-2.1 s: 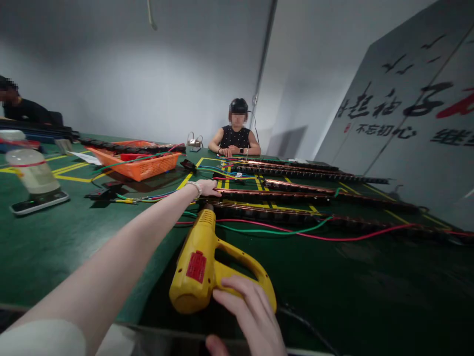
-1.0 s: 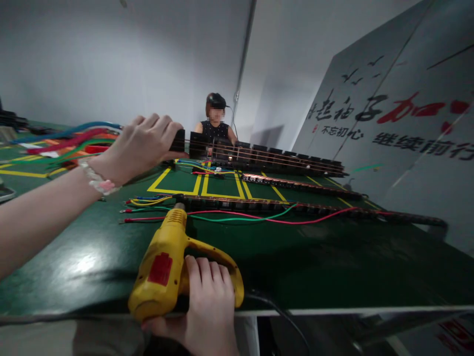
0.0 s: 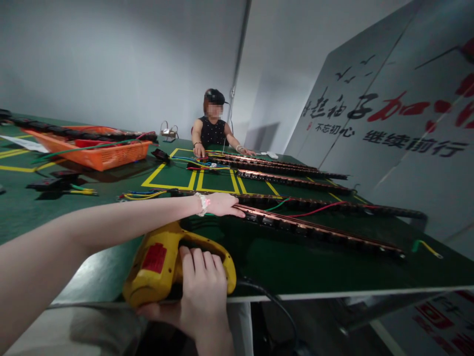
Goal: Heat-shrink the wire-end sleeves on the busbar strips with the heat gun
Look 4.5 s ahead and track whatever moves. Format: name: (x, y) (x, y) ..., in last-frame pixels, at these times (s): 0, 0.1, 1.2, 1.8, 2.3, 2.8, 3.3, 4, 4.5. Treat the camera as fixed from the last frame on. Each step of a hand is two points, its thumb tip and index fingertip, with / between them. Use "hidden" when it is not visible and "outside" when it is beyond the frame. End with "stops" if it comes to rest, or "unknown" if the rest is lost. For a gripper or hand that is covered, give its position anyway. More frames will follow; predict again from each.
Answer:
yellow heat gun: (167, 257) (167, 255) (164, 267) (193, 284) (184, 280) (184, 258) (136, 263) (116, 266) (171, 254)
black and copper busbar strip with colored wires: (296, 224) (290, 221) (272, 209) (259, 210) (250, 209) (246, 211) stops
left hand: (247, 215)/(233, 211) (243, 211)/(231, 207) (227, 211)/(214, 209) (211, 206)/(202, 200) (149, 209)/(149, 205) (141, 207)/(134, 211) (116, 195)/(96, 212) (116, 200)/(98, 210) (112, 202)/(96, 210)
right hand: (135, 314)/(182, 249) (136, 313)/(182, 250) (136, 341)/(179, 257) outside/(213, 272) outside/(204, 267) (169, 311)/(199, 255) (105, 319)/(156, 259) (127, 296)/(154, 256) (189, 276)/(198, 254)

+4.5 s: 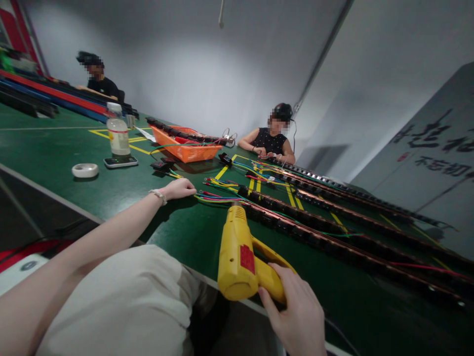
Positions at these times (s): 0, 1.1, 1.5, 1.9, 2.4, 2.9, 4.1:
yellow heat gun: (244, 256) (197, 246) (207, 249) (246, 252) (236, 251) (197, 248) (250, 254)
right hand: (261, 285)/(271, 268) (213, 270)/(225, 254) (223, 274)/(235, 255) (258, 283)/(271, 267) (249, 278)/(261, 262) (216, 275)/(222, 254) (263, 281)/(273, 263)

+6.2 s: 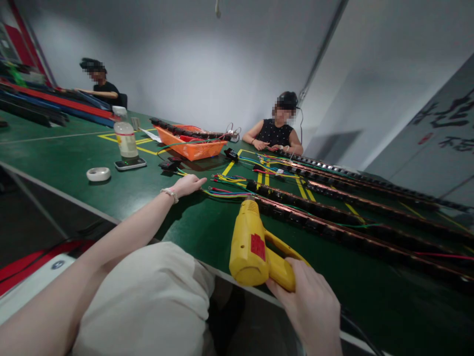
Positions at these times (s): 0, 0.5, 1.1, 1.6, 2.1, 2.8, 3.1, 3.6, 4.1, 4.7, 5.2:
yellow heat gun: (255, 246) (213, 239) (236, 247) (262, 252) (240, 245) (214, 233) (226, 243) (255, 245) (240, 241) (208, 237) (211, 242)
black and copper busbar strip with colored wires: (328, 231) (327, 230) (336, 233) (331, 232) (327, 232) (329, 231) (328, 228) (323, 227) (314, 226) (325, 228) (328, 231)
left hand: (208, 180)/(195, 191) (209, 182)/(196, 192) (209, 188)/(196, 194) (210, 180)/(196, 192) (208, 177)/(197, 189) (210, 184)/(198, 191) (210, 185)/(197, 191) (210, 176)/(201, 187) (208, 173)/(203, 183) (203, 176)/(199, 185) (204, 178)/(198, 188)
right hand: (269, 273)/(284, 265) (226, 265)/(241, 252) (253, 271)/(265, 260) (278, 278)/(292, 268) (257, 269)/(267, 261) (229, 255)/(239, 248) (242, 264)/(254, 260) (266, 266)/(283, 268) (248, 263)/(265, 266) (219, 256)/(235, 252) (225, 262)/(242, 258)

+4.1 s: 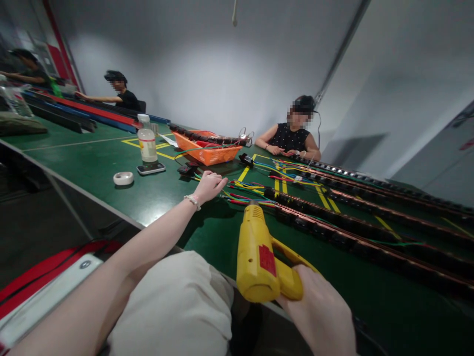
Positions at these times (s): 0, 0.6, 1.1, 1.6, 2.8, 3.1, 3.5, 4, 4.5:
yellow heat gun: (263, 255) (229, 249) (233, 254) (279, 261) (231, 252) (234, 257) (254, 271) (290, 270) (256, 262)
black and copper busbar strip with colored wires: (347, 243) (358, 246) (361, 250) (366, 250) (366, 250) stops
left hand: (227, 180)/(221, 190) (222, 183)/(217, 192) (222, 185)/(216, 195) (227, 188)/(214, 194) (225, 190)/(216, 197) (226, 190)/(215, 197) (226, 189)/(215, 196) (227, 185)/(216, 193) (228, 183)/(219, 193)
right hand: (273, 280)/(292, 286) (241, 270)/(258, 267) (248, 277)/(266, 274) (297, 286)/(314, 291) (244, 275)/(264, 277) (247, 279)/(266, 275) (273, 298)/(287, 284) (310, 297)/(325, 295) (267, 289)/(288, 285)

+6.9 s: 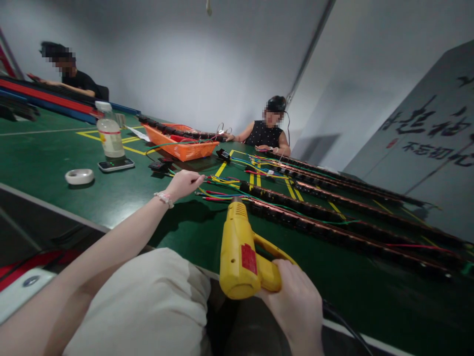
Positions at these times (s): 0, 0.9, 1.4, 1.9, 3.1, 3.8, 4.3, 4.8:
yellow heat gun: (245, 252) (202, 243) (210, 247) (242, 249) (226, 252) (209, 251) (213, 253) (227, 262)
left hand: (204, 177)/(192, 187) (205, 185)/(190, 191) (205, 188)/(190, 194) (205, 190)/(189, 196) (210, 184)/(196, 196) stops
right hand: (254, 273)/(271, 269) (213, 261)/(232, 255) (221, 266)/(239, 259) (256, 266)/(268, 266) (238, 269)/(254, 267) (226, 268)/(227, 242) (217, 286)/(223, 239) (214, 322)/(236, 253)

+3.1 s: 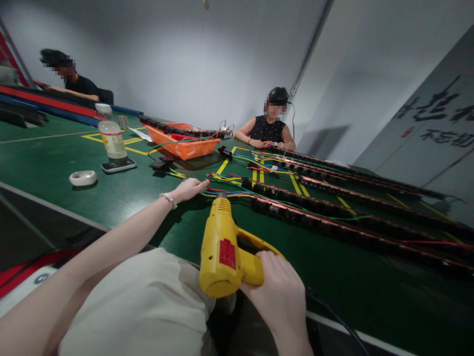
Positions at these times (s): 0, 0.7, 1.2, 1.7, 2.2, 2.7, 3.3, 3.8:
yellow heat gun: (227, 250) (208, 250) (212, 251) (226, 261) (251, 260) (260, 254) (255, 247) (228, 242)
right hand: (239, 268)/(255, 266) (226, 267)/(226, 240) (216, 285)/(222, 237) (212, 322)/(236, 251) (241, 315)/(262, 260) (246, 296)/(269, 254) (238, 285)/(268, 251) (207, 282)/(238, 245)

